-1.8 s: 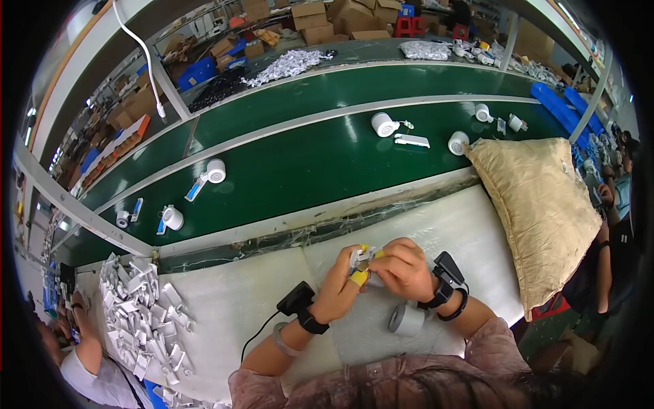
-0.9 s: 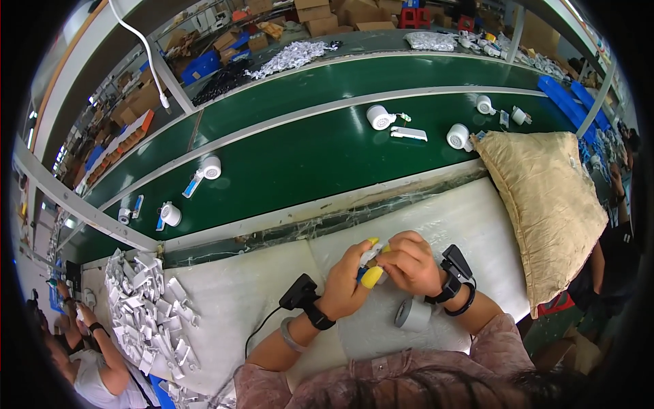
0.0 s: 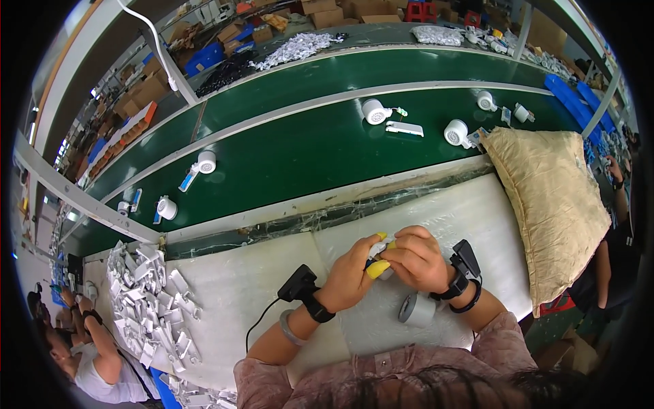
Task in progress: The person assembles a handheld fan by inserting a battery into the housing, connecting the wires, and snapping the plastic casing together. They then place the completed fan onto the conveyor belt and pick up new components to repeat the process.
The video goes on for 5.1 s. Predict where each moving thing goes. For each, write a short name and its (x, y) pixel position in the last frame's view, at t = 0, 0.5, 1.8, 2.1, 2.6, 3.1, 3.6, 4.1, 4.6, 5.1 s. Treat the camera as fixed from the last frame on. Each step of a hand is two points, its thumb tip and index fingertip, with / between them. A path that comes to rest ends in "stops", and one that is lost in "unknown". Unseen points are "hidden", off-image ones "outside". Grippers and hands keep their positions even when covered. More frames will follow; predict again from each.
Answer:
white handheld fan with blue battery: (379, 253) (380, 253) (254, 138) stops
white handheld fan with blue battery: (418, 308) (418, 308) (427, 293) (393, 255) (376, 240) (380, 238) (386, 247) (393, 233) (387, 249) (372, 248)
left hand: (379, 263)/(376, 236) (381, 264)/(380, 237) (403, 322)/(424, 292) (365, 271)/(384, 245) (393, 268)/(374, 245) (374, 281)/(379, 239) (383, 245)/(372, 212) (386, 234)/(384, 209) (381, 236)/(388, 233) (366, 248)/(378, 228)
right hand: (389, 260)/(387, 254) (388, 262)/(385, 254) (410, 242)/(413, 236) (405, 252)/(401, 237) (393, 244)/(386, 236) (393, 259)/(386, 253) (402, 239)/(406, 242) (401, 247)/(410, 243) (404, 236)/(405, 233) (393, 249)/(393, 244)

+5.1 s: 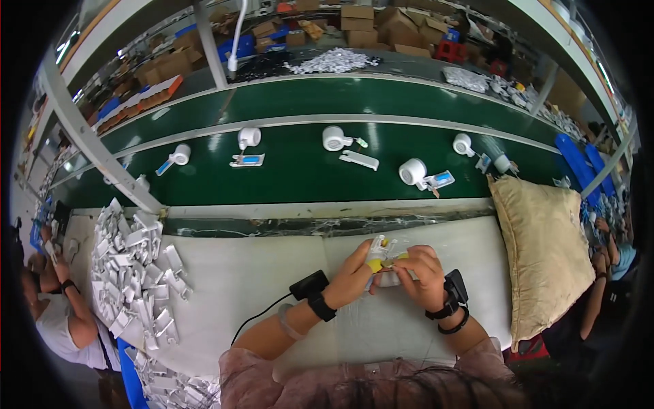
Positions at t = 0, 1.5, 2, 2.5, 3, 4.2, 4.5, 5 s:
white handheld fan with blue battery: (381, 262) (391, 265) (394, 264) (395, 264) (393, 267) (389, 270) (402, 254) (435, 185)
left hand: (374, 262)/(388, 246) (387, 278)/(391, 253) (384, 272)/(391, 254) (386, 273)/(389, 252) (393, 276)/(393, 250) (386, 268)/(391, 262) (360, 228)/(363, 216) (306, 163)/(300, 156)
right hand: (398, 267)/(400, 262) (396, 273)/(398, 267) (397, 273)/(398, 268) (397, 271)/(399, 267) (397, 274)/(398, 267) (397, 270)/(398, 266) (415, 229)/(419, 223) (400, 230)/(401, 215)

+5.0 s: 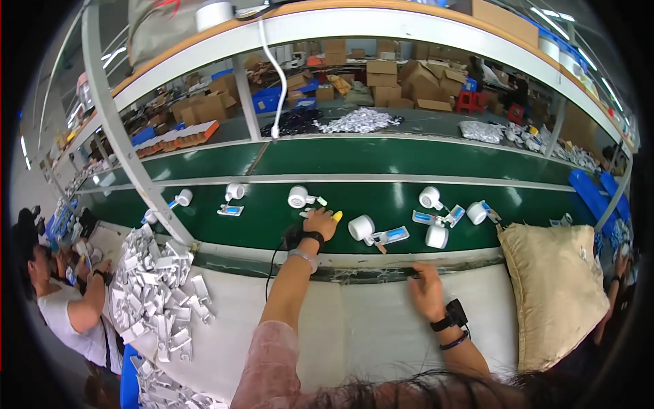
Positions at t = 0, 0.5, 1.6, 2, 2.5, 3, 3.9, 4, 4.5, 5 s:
white handheld fan with blue battery: (301, 200) (293, 198) (290, 223) (362, 294) (380, 318) (360, 295) (384, 292) (385, 295) stops
left hand: (331, 218)/(326, 211) (281, 217)/(278, 204) (298, 232)/(303, 224) (334, 296)/(342, 287) (346, 315)/(353, 302) (356, 289)/(361, 280) (377, 296)/(386, 284) (378, 297)/(385, 284) (380, 305)/(386, 285) (382, 302)/(387, 283)
right hand: (412, 280)/(414, 266) (395, 287)/(395, 284) (391, 288)/(390, 280) (372, 308)/(364, 280) (378, 316)/(372, 307) (377, 305)/(377, 302) (394, 299)/(395, 296) stops

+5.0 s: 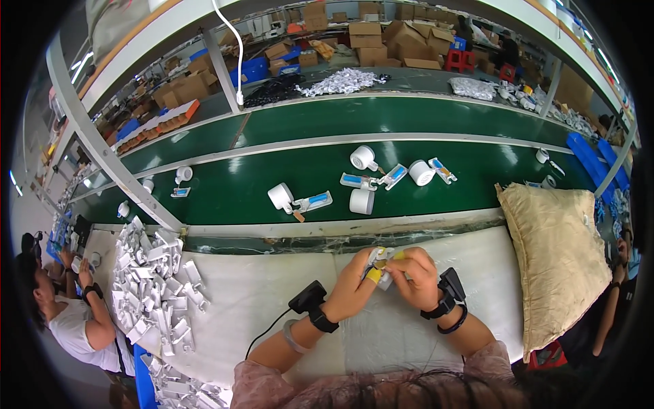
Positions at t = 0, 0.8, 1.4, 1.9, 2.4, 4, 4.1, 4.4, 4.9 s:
white handheld fan with blue battery: (380, 267) (379, 267) (378, 268) (379, 269) (380, 271) (419, 208) (421, 208) (414, 209) (414, 209)
white handheld fan with blue battery: (285, 199) (285, 199) (285, 199) (285, 199) (285, 199) (238, 204) (240, 202) (242, 208) (303, 226)
left hand: (376, 272)/(380, 250) (375, 277)/(378, 254) (379, 275)/(381, 252) (377, 275)/(381, 257) (380, 276)/(383, 258) (258, 221)/(248, 210) (257, 220)/(248, 211) (250, 217)/(241, 211) (296, 202)/(305, 196)
right hand: (391, 269)/(391, 266) (390, 272)/(389, 267) (390, 270)/(392, 267) (391, 272)/(393, 268) (392, 276)/(389, 268) (412, 244)/(413, 222) (411, 246)/(411, 225) (404, 252)/(398, 239) (395, 258)/(391, 237)

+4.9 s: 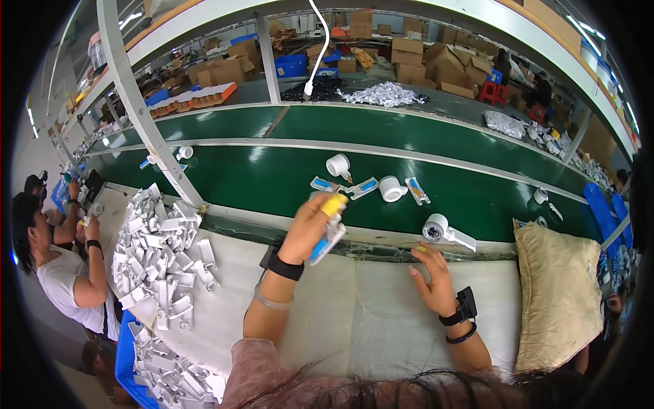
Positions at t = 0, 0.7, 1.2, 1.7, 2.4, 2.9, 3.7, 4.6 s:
white handheld fan with blue battery: (328, 227) (411, 289) (414, 278) (417, 283) (412, 268) (422, 268) stops
left hand: (333, 202)/(341, 198) (383, 301)/(396, 274) (388, 277)/(391, 265) (399, 277)/(409, 266) (396, 269)/(404, 259) (400, 273)/(413, 264) (404, 277)/(413, 263) (410, 280)/(414, 256)
right hand: (414, 273)/(415, 252) (416, 283)/(414, 281) (409, 294)/(409, 291) (412, 303)/(405, 296) (413, 277)/(418, 270) stops

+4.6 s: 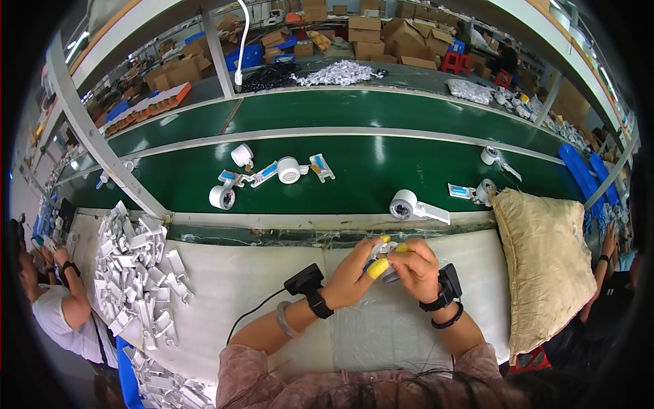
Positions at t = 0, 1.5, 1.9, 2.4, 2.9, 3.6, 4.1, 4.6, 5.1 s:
white handheld fan with blue battery: (384, 260) (349, 158) stops
white handheld fan with blue battery: (244, 157) (244, 157) (244, 157) (234, 162) (323, 203) (372, 300) stops
white handheld fan with blue battery: (293, 170) (293, 170) (293, 170) (293, 170) (293, 170) (247, 175) (362, 227) (372, 247) (362, 252)
left hand: (382, 265)/(383, 238) (329, 176)/(316, 162) (245, 167)/(222, 165) (236, 162)/(241, 164) (303, 183)/(315, 192) (266, 177)/(264, 177) (348, 216)/(351, 215) (365, 245)/(368, 217) (356, 252)/(361, 233)
right hand: (390, 262)/(390, 257) (382, 210)/(387, 176) (375, 256)/(372, 240) (372, 261)/(369, 247) (368, 256)/(371, 228) (364, 304)/(353, 285) (363, 254)/(363, 232) (373, 247)/(366, 246) (369, 265)/(358, 251)

